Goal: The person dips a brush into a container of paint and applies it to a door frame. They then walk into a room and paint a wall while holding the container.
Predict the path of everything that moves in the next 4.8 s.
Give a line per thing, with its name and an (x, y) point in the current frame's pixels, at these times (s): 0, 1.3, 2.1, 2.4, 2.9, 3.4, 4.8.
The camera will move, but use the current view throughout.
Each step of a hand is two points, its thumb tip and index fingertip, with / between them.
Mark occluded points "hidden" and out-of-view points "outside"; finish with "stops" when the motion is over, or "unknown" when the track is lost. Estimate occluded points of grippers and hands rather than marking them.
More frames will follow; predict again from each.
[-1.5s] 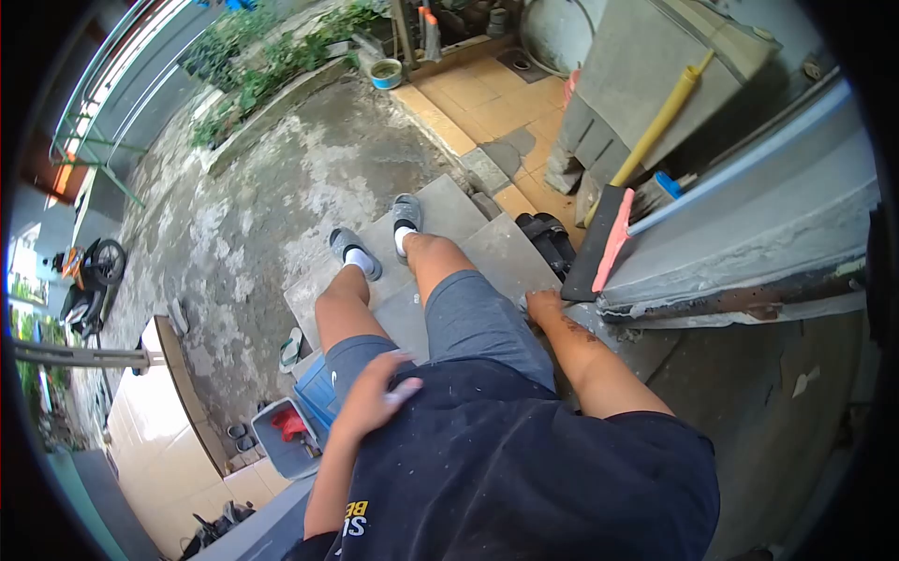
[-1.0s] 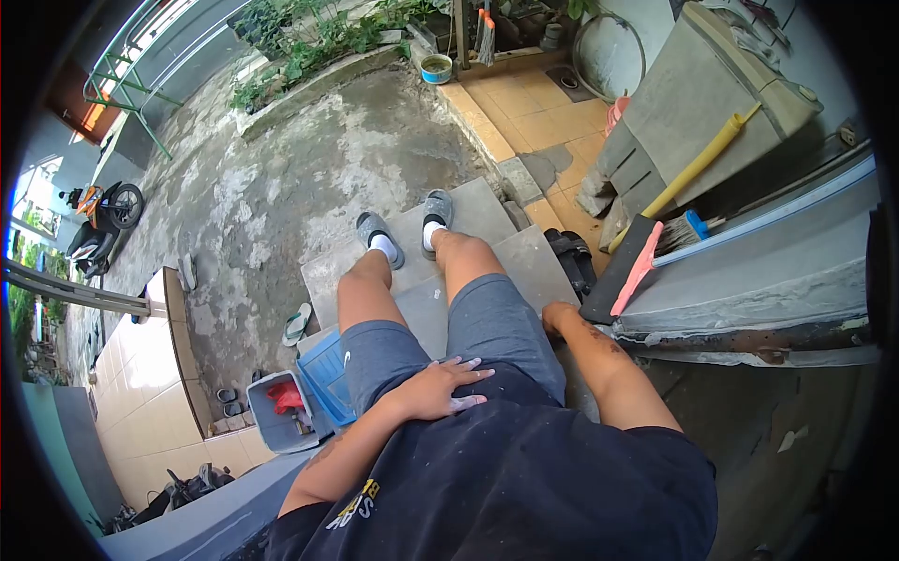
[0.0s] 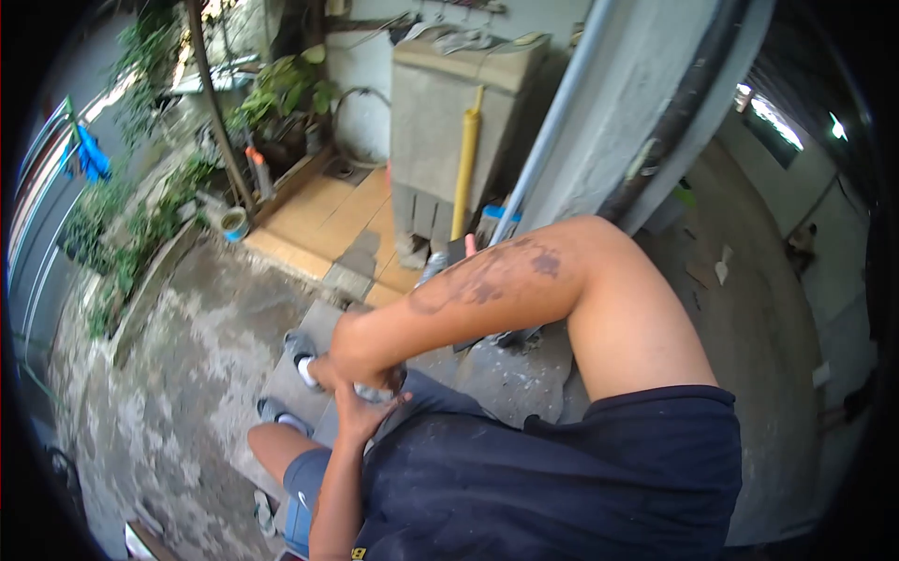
small paint can: (377, 387) (387, 303) (459, 271) (464, 273) (454, 271) (435, 289) (416, 312)
paint-covered paintbrush: (427, 278) (426, 207) (575, 191) (567, 244) (636, 286) (590, 335) (531, 362)
left hand: (407, 399)/(362, 357) (417, 326)/(362, 286) (476, 302)/(439, 252) (478, 308)/(445, 253) (475, 308)/(438, 256) (455, 322)/(419, 273) (437, 338)/(404, 299)
right hand: (397, 369)/(378, 369) (407, 227)/(409, 227) (552, 206)/(550, 197) (551, 268)/(545, 255) (629, 295)/(630, 286) (582, 340)/(580, 330) (534, 371)/(524, 362)

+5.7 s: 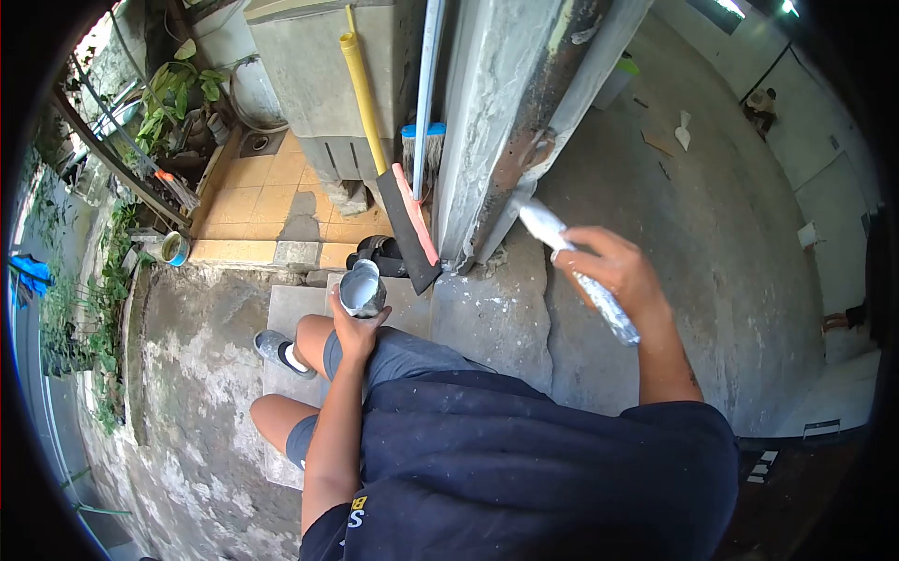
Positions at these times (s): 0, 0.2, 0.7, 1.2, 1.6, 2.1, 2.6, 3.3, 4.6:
paint-covered paintbrush: (573, 266) (526, 277) (605, 225) (650, 227) (662, 147) (806, 103) (653, 237) hidden hidden
right hand: (573, 267)/(559, 256) (528, 286)/(511, 278) (592, 221)/(594, 211) (640, 232)/(645, 223) (643, 155)/(645, 144) (783, 85)/(788, 61) (649, 245)/(637, 224) unknown

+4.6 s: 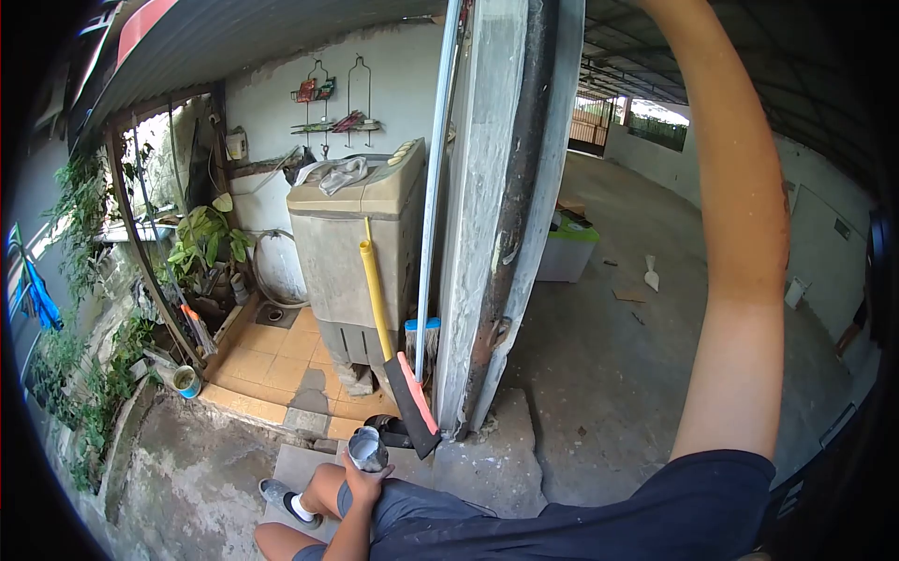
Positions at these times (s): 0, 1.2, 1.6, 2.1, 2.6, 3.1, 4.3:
paint-covered paintbrush: hidden (536, 155) (448, 354) (397, 437) (383, 431) (410, 394) (438, 451)

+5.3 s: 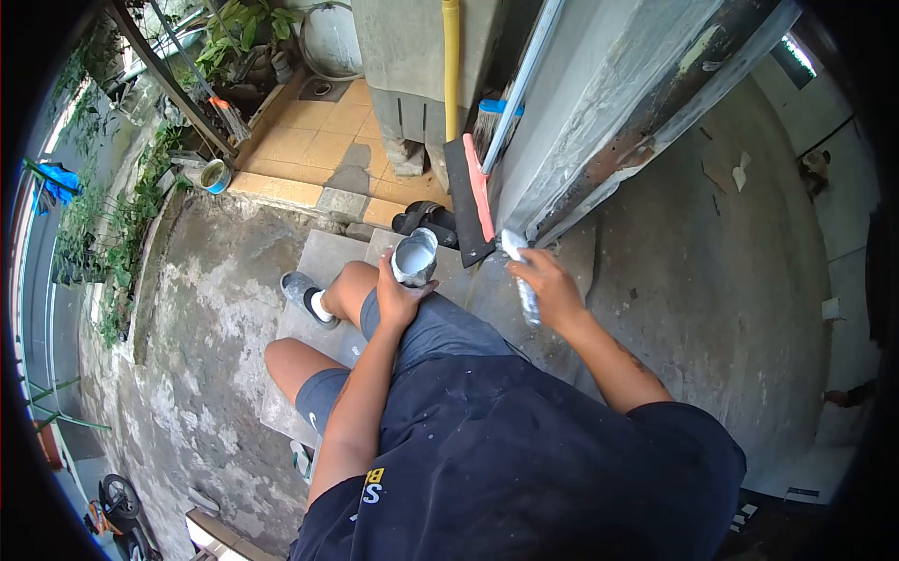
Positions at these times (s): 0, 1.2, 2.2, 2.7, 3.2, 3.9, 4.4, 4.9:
paint-covered paintbrush: (521, 275) (533, 258) (588, 211) (540, 269) (492, 208) (486, 196) (512, 179) (511, 290)
right hand: (528, 282)/(511, 266) (530, 275)/(521, 261) (575, 230)/(567, 214) (536, 263)/(526, 243) (511, 200)/(512, 202) (490, 191)/(501, 195) (505, 173)/(516, 182) (515, 297)/(508, 287)

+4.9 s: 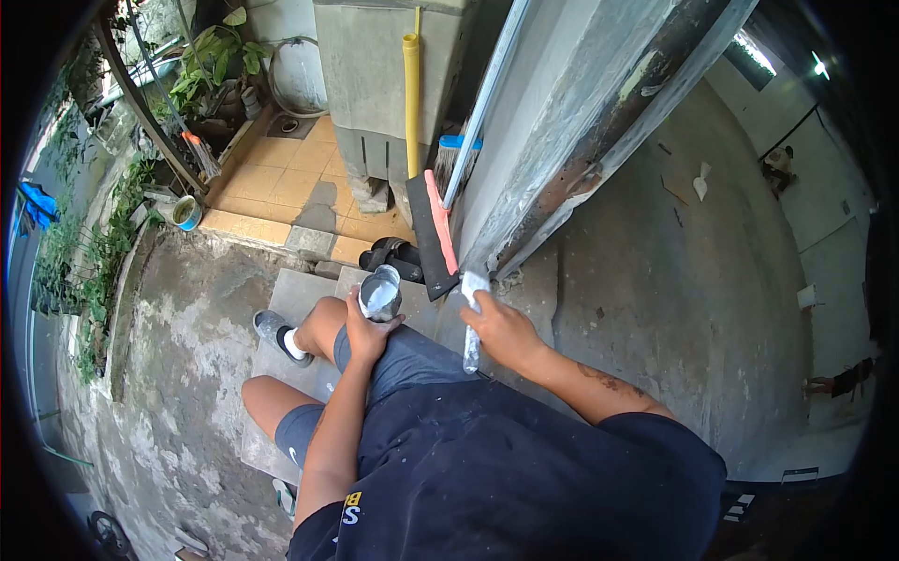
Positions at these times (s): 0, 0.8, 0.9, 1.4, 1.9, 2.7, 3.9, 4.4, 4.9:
paint-covered paintbrush: (473, 320) (635, 158) (707, 107) (789, 65) (512, 284) hidden (460, 321) (460, 310) (460, 304)
right hand: (477, 326)/(470, 317) (628, 163)/(605, 126) (683, 99)/(665, 62) unknown

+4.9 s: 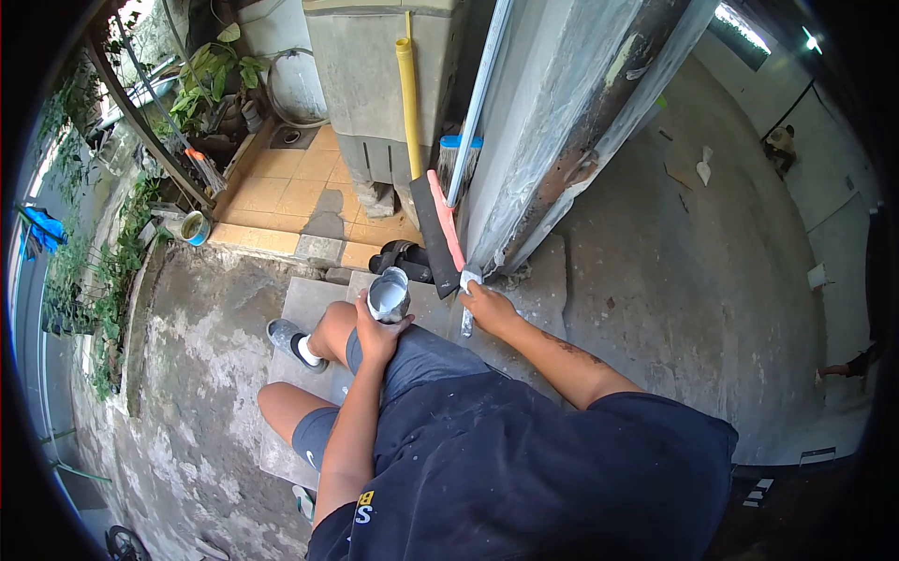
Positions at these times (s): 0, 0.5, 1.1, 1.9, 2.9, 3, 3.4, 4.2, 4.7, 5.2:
paint-covered paintbrush: (469, 300) (472, 311) (482, 303) (510, 341) (597, 273) (623, 266) (544, 310) (752, 182) (622, 254) (666, 198)
right hand: (472, 308)/(467, 301) (477, 321)/(468, 311) (489, 309)/(473, 294) (516, 346)/(503, 339) (588, 282)/(581, 269) (608, 279)/(604, 264) (542, 323)/(539, 317) (735, 188)/(741, 183) (619, 277)/(617, 270) (688, 192)/(681, 184)

